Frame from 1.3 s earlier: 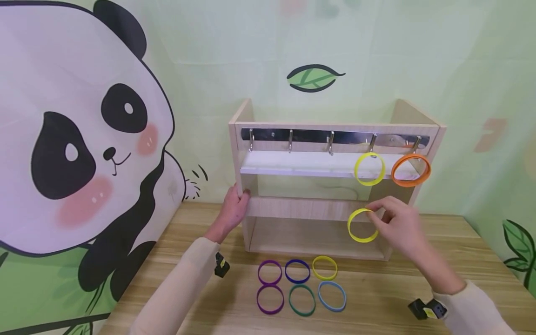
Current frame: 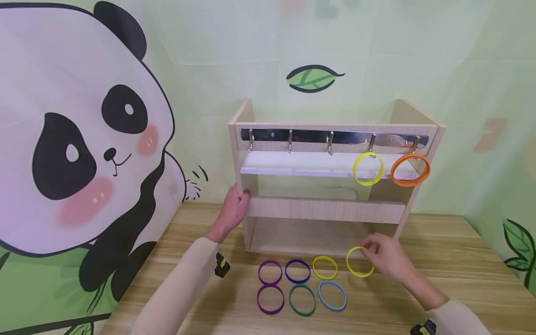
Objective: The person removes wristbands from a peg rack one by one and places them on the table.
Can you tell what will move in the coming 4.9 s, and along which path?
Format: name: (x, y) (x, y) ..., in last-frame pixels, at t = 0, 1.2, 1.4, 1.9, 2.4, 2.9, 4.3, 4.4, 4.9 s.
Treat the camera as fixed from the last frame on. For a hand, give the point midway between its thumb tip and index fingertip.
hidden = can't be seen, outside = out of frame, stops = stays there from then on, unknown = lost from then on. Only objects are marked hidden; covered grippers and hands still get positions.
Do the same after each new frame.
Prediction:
yellow silicone wristband: (361, 262) (359, 271) (358, 271) stops
right hand: (351, 243) (347, 252) (347, 253) (345, 254) (346, 251) (350, 242) (374, 202) (375, 197) (377, 177)

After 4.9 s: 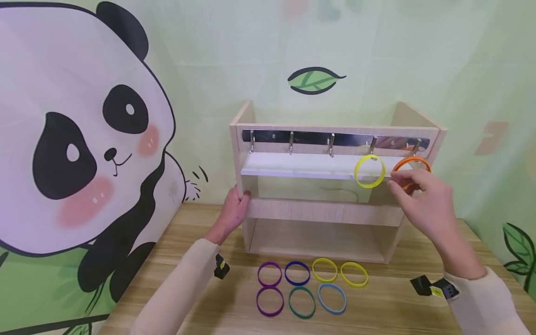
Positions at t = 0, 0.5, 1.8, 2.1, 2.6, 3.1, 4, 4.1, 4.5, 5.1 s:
yellow silicone wristband: (369, 171) (369, 171) (373, 175) (374, 175) (376, 184) (375, 208) (372, 245) (373, 250) (372, 267) (368, 293)
right hand: (378, 179) (375, 168) (366, 160) (367, 159) (369, 168) (366, 192) (362, 226) (362, 230) (361, 247) (357, 271)

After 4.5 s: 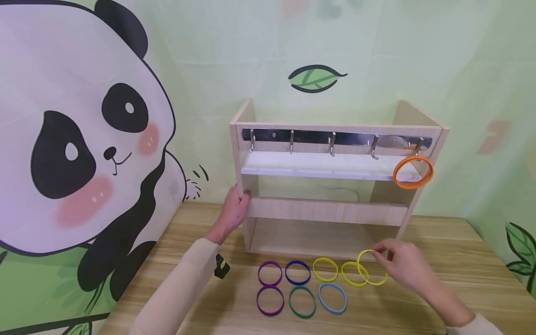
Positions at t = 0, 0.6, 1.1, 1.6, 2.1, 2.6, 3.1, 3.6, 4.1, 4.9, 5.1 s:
yellow silicone wristband: (373, 267) (369, 293) (368, 300) stops
right hand: (362, 247) (358, 270) (356, 276) (352, 279) (351, 277) (355, 266) (370, 243) (384, 224) (401, 205) (416, 172) (413, 166)

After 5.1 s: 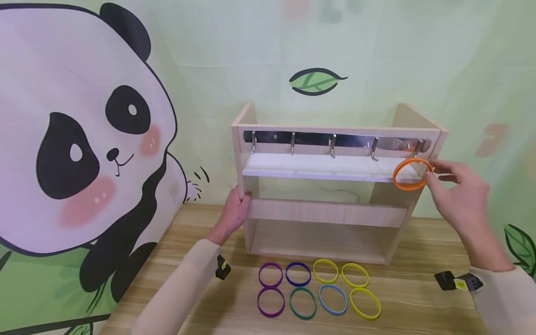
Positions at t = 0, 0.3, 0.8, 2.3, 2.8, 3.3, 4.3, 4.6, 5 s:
orange silicone wristband: (413, 174) (412, 174) (410, 174) (420, 185) (418, 208) (415, 225) (404, 256) (401, 263) (397, 270)
right hand: (413, 167) (408, 162) (406, 160) (412, 167) (410, 190) (405, 207) (392, 237) (388, 244) (385, 251)

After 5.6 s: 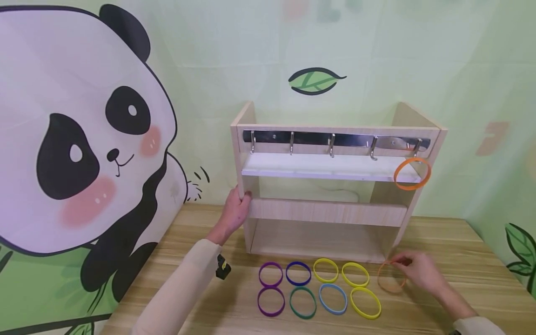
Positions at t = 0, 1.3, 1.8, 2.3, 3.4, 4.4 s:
right hand: (379, 256) (375, 256) (382, 250) (391, 233) (415, 177) (404, 162)

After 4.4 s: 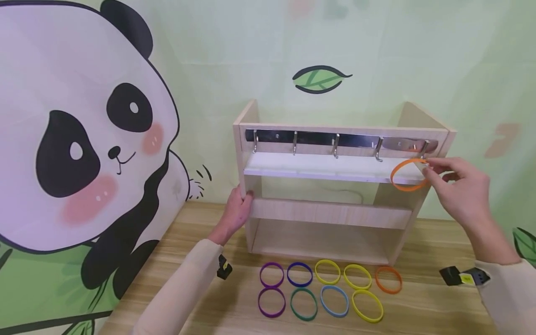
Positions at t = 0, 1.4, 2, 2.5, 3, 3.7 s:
orange silicone wristband: (411, 175) (422, 187) (418, 219) (408, 263) (408, 293) (407, 313)
right hand: (411, 164) (415, 169) (409, 203) (396, 245) (395, 271) (393, 288)

